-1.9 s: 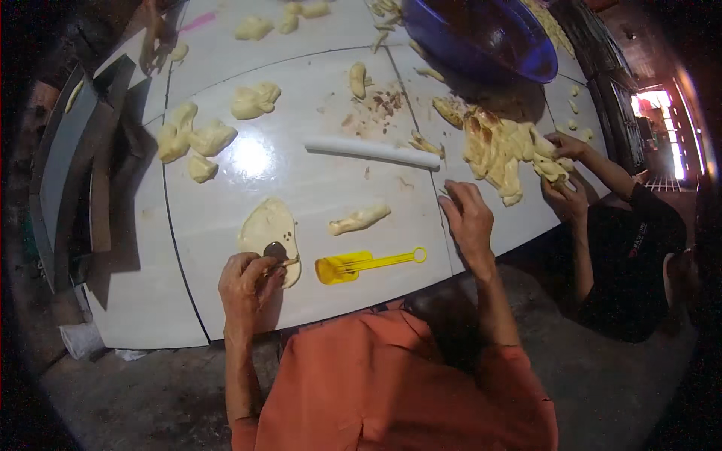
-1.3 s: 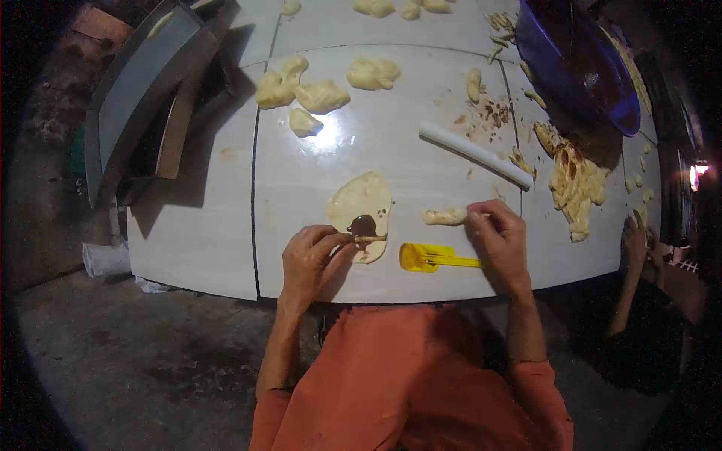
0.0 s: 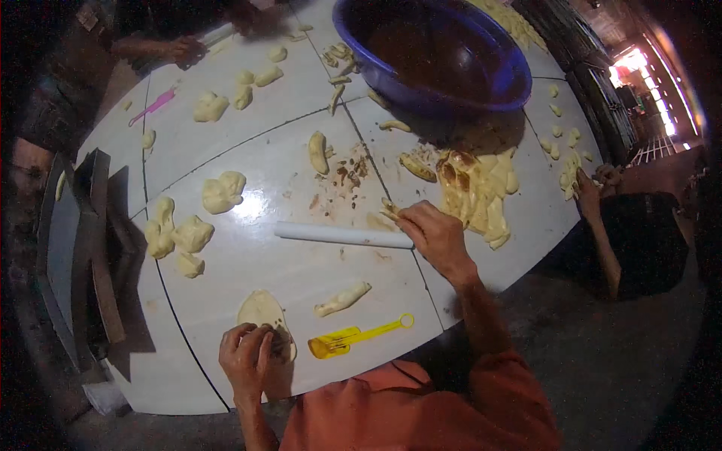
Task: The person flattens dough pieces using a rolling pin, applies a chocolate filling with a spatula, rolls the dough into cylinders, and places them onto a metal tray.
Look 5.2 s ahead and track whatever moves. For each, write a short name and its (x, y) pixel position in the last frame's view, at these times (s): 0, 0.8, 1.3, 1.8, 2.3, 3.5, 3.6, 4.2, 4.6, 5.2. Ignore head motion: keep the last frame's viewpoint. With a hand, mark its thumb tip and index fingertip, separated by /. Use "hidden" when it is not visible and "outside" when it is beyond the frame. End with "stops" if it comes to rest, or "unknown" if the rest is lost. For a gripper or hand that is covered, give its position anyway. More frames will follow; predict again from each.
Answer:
thin banana strip: (390, 211) (320, 296) (279, 337) (283, 339) (286, 338) hidden hidden hidden hidden hidden
left hand: (269, 335)/(263, 325) (271, 354)/(261, 347) (276, 350)/(267, 341) (280, 344)/(275, 336) (283, 359)/(279, 354) (267, 342)/(263, 332) (264, 341)/(259, 332) (256, 336)/(250, 327) (254, 328)/(249, 322) (255, 327)/(249, 316)
right hand: (402, 220)/(406, 213) (331, 298)/(337, 286) (297, 339)/(289, 329) (291, 339)/(294, 332) (311, 347)/(307, 343) (295, 327)/(297, 317) (296, 317)/(297, 309) (294, 318)/(292, 309) (294, 319)/(286, 309) (292, 315)/(277, 303)

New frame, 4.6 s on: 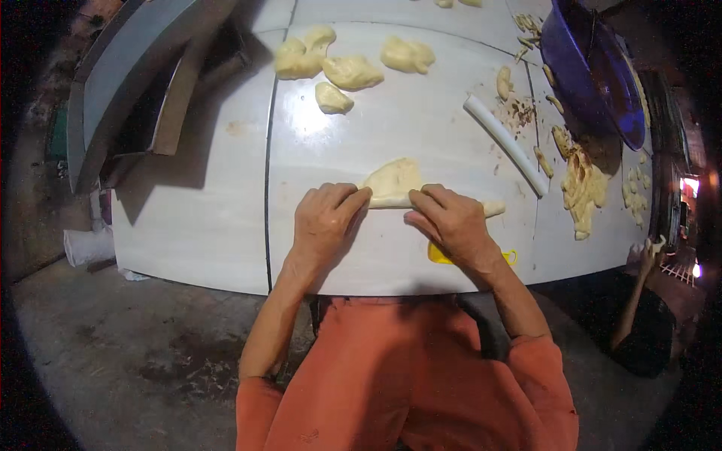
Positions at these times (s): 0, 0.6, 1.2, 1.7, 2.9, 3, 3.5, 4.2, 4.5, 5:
dough piece with chocolate filling: (390, 189) (393, 181) (391, 168) (399, 157) (397, 154) (394, 156) (394, 161) (114, 99) (82, 110) (98, 132)
rolled dough cylinder: (492, 210) (492, 210) (492, 210) (492, 210) (405, 166) (404, 168) (396, 170) (75, 131) (62, 130) (83, 145)
left hand: (364, 201)/(365, 190) (365, 200)/(372, 184) (366, 181)/(369, 158) (359, 184)/(356, 147) (370, 181)/(364, 162) (369, 183)/(361, 154) (358, 182)/(358, 167) (122, 141)/(113, 122) (89, 133)/(86, 120) (106, 142)/(109, 136)
right hand: (416, 209)/(416, 194) (414, 204)/(410, 183) (414, 181)/(410, 158) (460, 149)/(453, 133) (420, 183)/(422, 162) (419, 182)/(421, 142) (415, 177)/(416, 161) (176, 76)/(157, 59) (116, 86)/(114, 77) (134, 106)/(132, 103)

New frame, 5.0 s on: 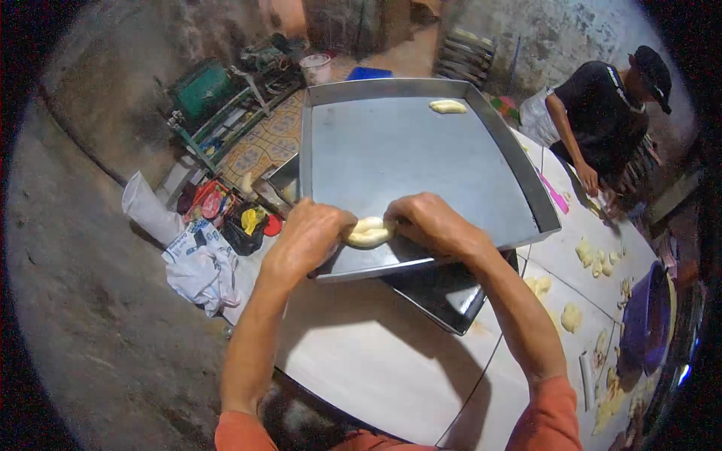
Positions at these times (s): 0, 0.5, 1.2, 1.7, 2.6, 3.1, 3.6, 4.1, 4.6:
yellow plastic spatula: (551, 436) (551, 436) (540, 443) (582, 431) stops
dough piece with chocolate filling: (368, 225) (346, 208) (385, 229) stops
rolled dough cylinder: (369, 239) (358, 220) (408, 251) stops
pale yellow dough piece: hidden hidden hidden hidden hidden (616, 436) (551, 422) (516, 411) (511, 409)
left hand: (345, 229)/(349, 224) (303, 217)/(326, 194) (397, 357)/(405, 330) (492, 401)/(497, 383) (552, 430)/(566, 419) (539, 426)/(552, 415) (523, 431)/(532, 419) (496, 435)/(513, 413) (494, 438)/(511, 408)
right hand: (399, 227)/(392, 217) (444, 241)/(440, 219) (535, 444)/(544, 436) (583, 433)/(585, 433) (610, 414)/(608, 416) (617, 431)/(617, 430) (549, 419)/(553, 412) (501, 433)/(519, 402) (499, 433)/(519, 402)

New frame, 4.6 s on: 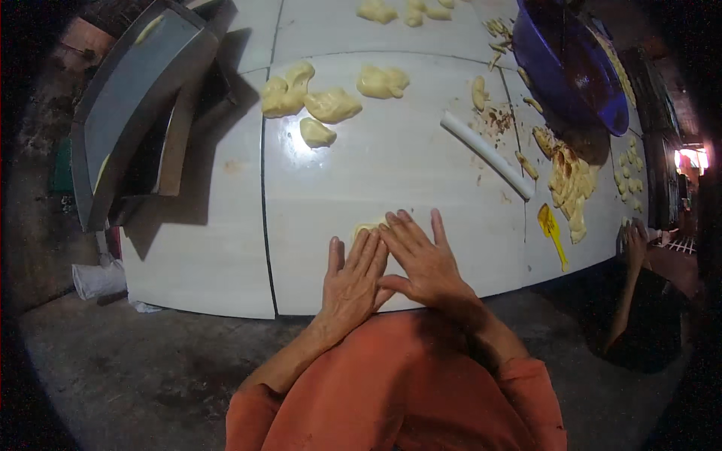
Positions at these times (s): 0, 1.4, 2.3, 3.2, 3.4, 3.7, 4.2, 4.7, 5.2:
white rolling pin: (487, 154) (368, 191) (394, 271) (369, 183) (408, 164) (450, 136) stops
pale yellow dough piece: (373, 237) (379, 232) (379, 232) (379, 232) (379, 232) (379, 232) (379, 232) (379, 208) (369, 225)
pale yellow dough piece: (317, 133) (317, 133) (317, 133) (317, 133) (317, 133) (317, 133) (311, 132) (460, 222) (450, 227)
left hand: (392, 280)/(380, 234) (346, 174)/(330, 138) (373, 293)/(359, 257) (339, 126)/(325, 93) (324, 166)/(313, 131) (387, 225)/(372, 182) (303, 169)/(292, 149) (406, 247)/(411, 227) (456, 271)/(441, 225)
right hand: (377, 274)/(386, 223) (387, 192)/(382, 144) (412, 278)/(400, 255) (388, 159)/(388, 123) (420, 186)/(419, 158) (397, 215)/(393, 175) (310, 137)/(311, 129) (460, 232)/(464, 214) (449, 273)/(449, 218)

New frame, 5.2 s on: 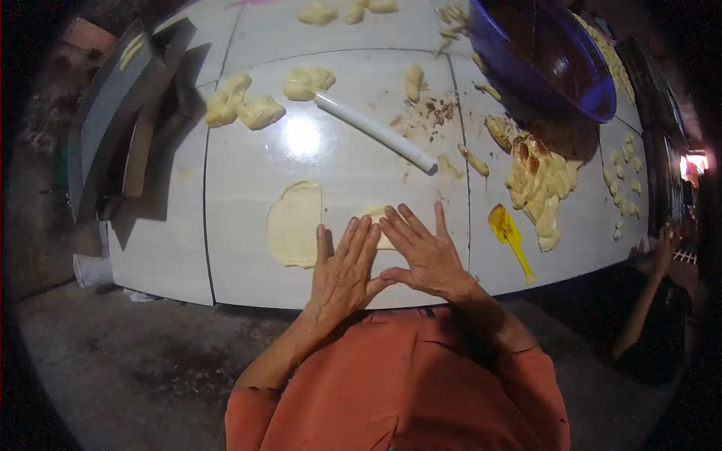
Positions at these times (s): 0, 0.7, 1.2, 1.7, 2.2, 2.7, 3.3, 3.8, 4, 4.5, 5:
white rolling pin: (377, 132) (381, 131) (392, 212) (383, 200) (397, 261) (402, 231) (405, 188) (448, 158) (453, 166) stops
left hand: (392, 274)/(373, 224) (379, 273)/(369, 232) (369, 189)/(349, 155) (376, 170)/(356, 121) (373, 255)/(364, 218) (380, 233)/(364, 195) (383, 146)/(375, 112) (363, 160)/(360, 126) (387, 217)/(368, 174) (368, 256)/(353, 212) (375, 291)/(369, 253)
right hand: (380, 275)/(383, 217) (393, 148)/(396, 127) (404, 194)/(411, 159) (406, 214)/(403, 185) (408, 280)/(403, 252) (421, 208)/(427, 180) (419, 161)/(426, 132) (422, 188)/(432, 148) (375, 229)/(379, 177) (502, 227)/(520, 207) (520, 249)/(528, 231)

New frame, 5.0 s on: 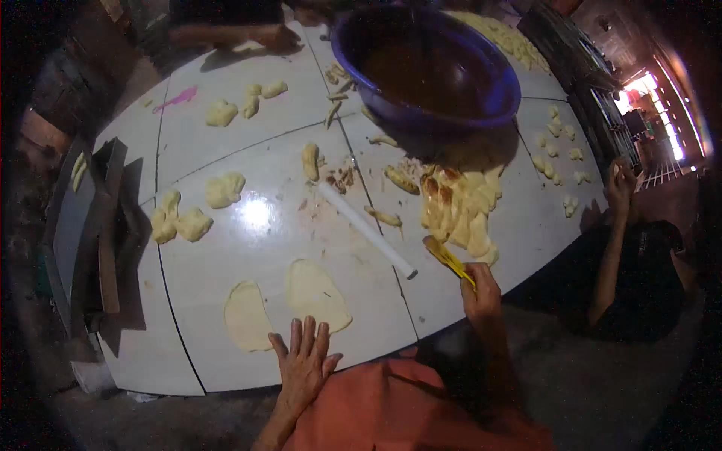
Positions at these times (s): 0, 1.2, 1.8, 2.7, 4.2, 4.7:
yellow plastic spatula: (450, 262) (415, 106) (430, 100) (340, 290) (383, 191) (411, 112)
left hand: (338, 354)/(321, 324) (338, 360)/(322, 334) (335, 357)/(317, 335) (341, 349)/(324, 333) (331, 352)/(321, 339) (329, 354)/(320, 340)
right hand: (461, 277)/(465, 257) (420, 106)/(425, 116) (435, 102)/(436, 108) (358, 294)/(368, 286) (393, 192)/(388, 188) (418, 114)/(416, 101)

